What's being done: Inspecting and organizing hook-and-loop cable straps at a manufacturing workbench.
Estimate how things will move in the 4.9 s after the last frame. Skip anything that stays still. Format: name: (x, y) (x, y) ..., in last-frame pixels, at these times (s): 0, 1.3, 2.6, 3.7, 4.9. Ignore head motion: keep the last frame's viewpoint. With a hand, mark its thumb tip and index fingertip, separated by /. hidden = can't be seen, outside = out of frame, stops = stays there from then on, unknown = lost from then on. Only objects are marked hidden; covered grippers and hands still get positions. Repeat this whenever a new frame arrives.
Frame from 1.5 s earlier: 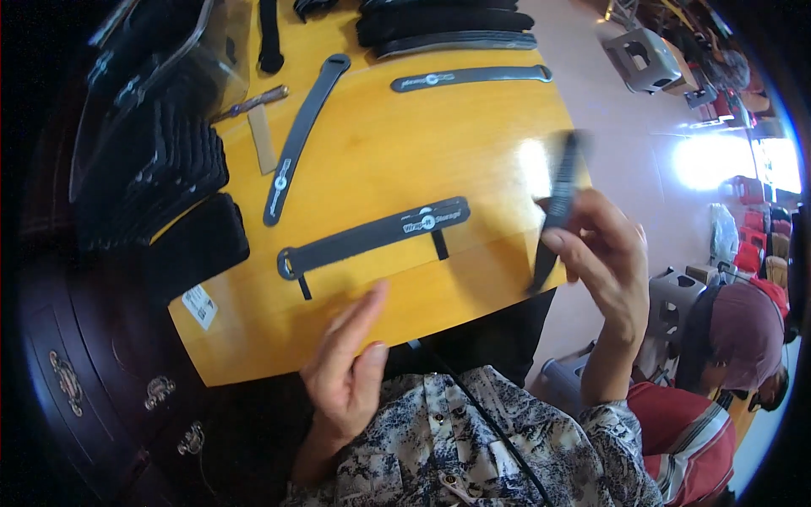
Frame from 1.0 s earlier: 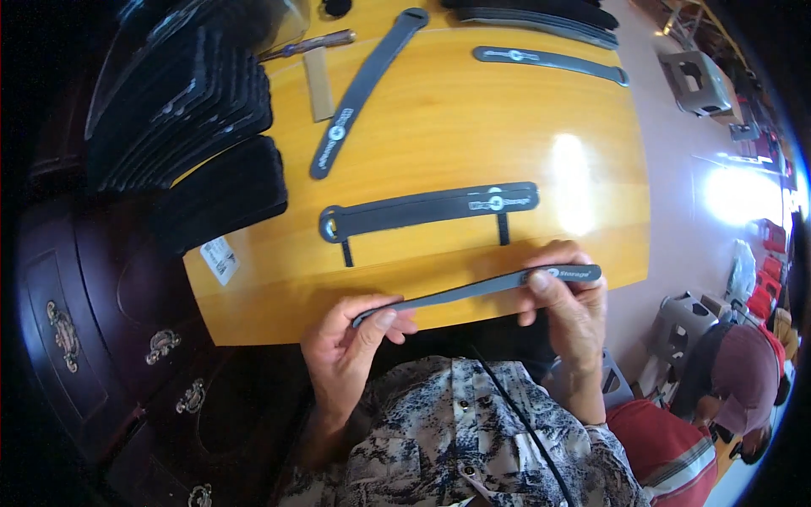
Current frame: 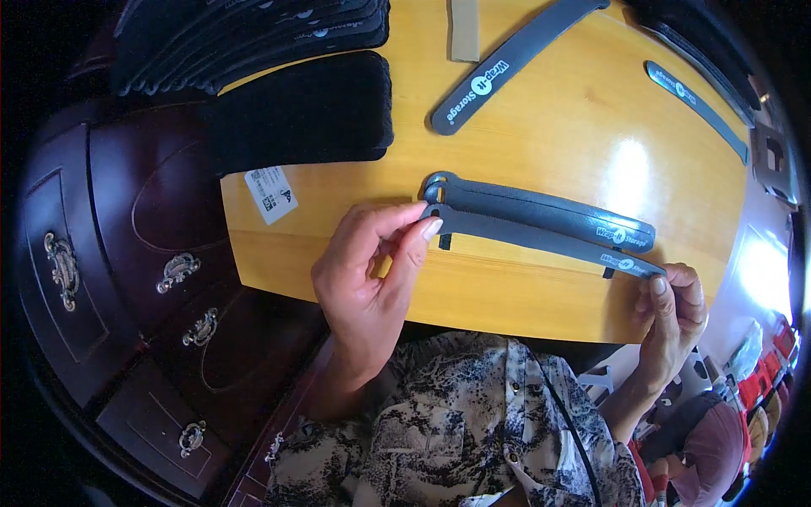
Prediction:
gray hook-and-loop strap: (547, 241) (547, 236) (536, 230) (546, 219) (547, 222)
gray hook-and-loop strap: (705, 112) (705, 112) (705, 112) (705, 112) (701, 230)
left hand: (428, 227)/(418, 208) (437, 216)/(428, 204) (411, 216)/(409, 213) (517, 287)/(534, 205) (482, 326)/(507, 284)
right hand: (652, 276)/(656, 277) (653, 264)/(655, 277) (635, 246)/(645, 252) (552, 302)/(563, 210) (695, 254)/(709, 231)

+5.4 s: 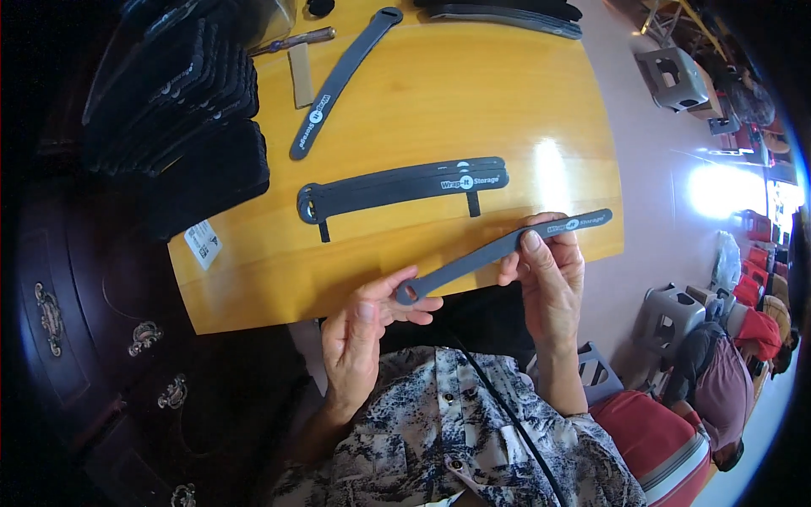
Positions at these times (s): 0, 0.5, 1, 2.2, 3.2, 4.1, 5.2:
gray hook-and-loop strap: (503, 247) (428, 241) (414, 230) (409, 213) (409, 212) (408, 211) (427, 205)
left hand: (395, 304)/(413, 272) (323, 276)/(323, 262) (319, 258)/(313, 236) (323, 230)/(310, 221) (310, 236)/(299, 231) (302, 238)/(299, 232) (418, 271)/(415, 196)
right hand: (534, 235)/(528, 221) (541, 226)/(532, 225) (536, 225)/(543, 229) (536, 201)/(542, 211) (515, 201)/(524, 210) (503, 194)/(516, 203) (454, 199)/(491, 207)

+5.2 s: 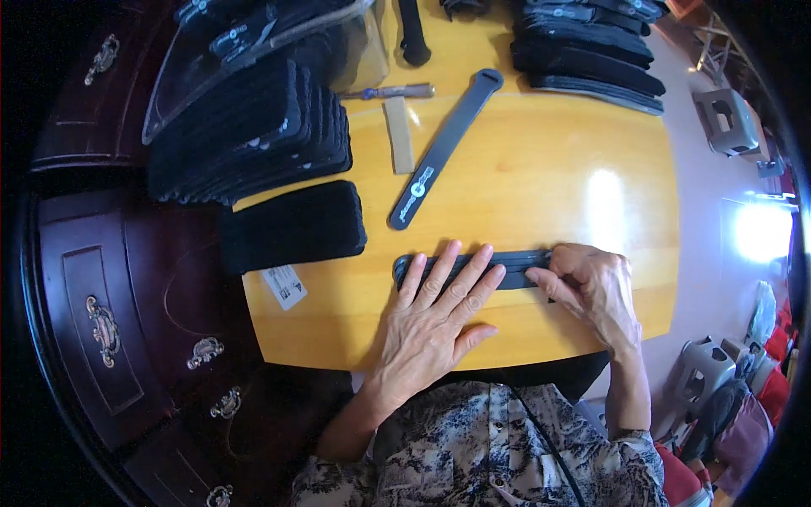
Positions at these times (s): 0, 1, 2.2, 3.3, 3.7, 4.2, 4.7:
bundle of gray hook-and-loop straps: (445, 142) (451, 143) (620, 314) (577, 365) (589, 339) (608, 316) (605, 309)
left hand: (490, 333)/(499, 268) outside (558, 377)/(567, 358) (540, 365)/(545, 351) (568, 393)/(570, 373) (591, 378)/(587, 372) (589, 367)/(587, 365)
right hand: (533, 276)/(563, 284) (475, 140)/(446, 123) (621, 330)/(631, 318) (598, 381)/(618, 358) (616, 334)/(629, 311) (581, 408)/(595, 398) (585, 394)/(594, 388)

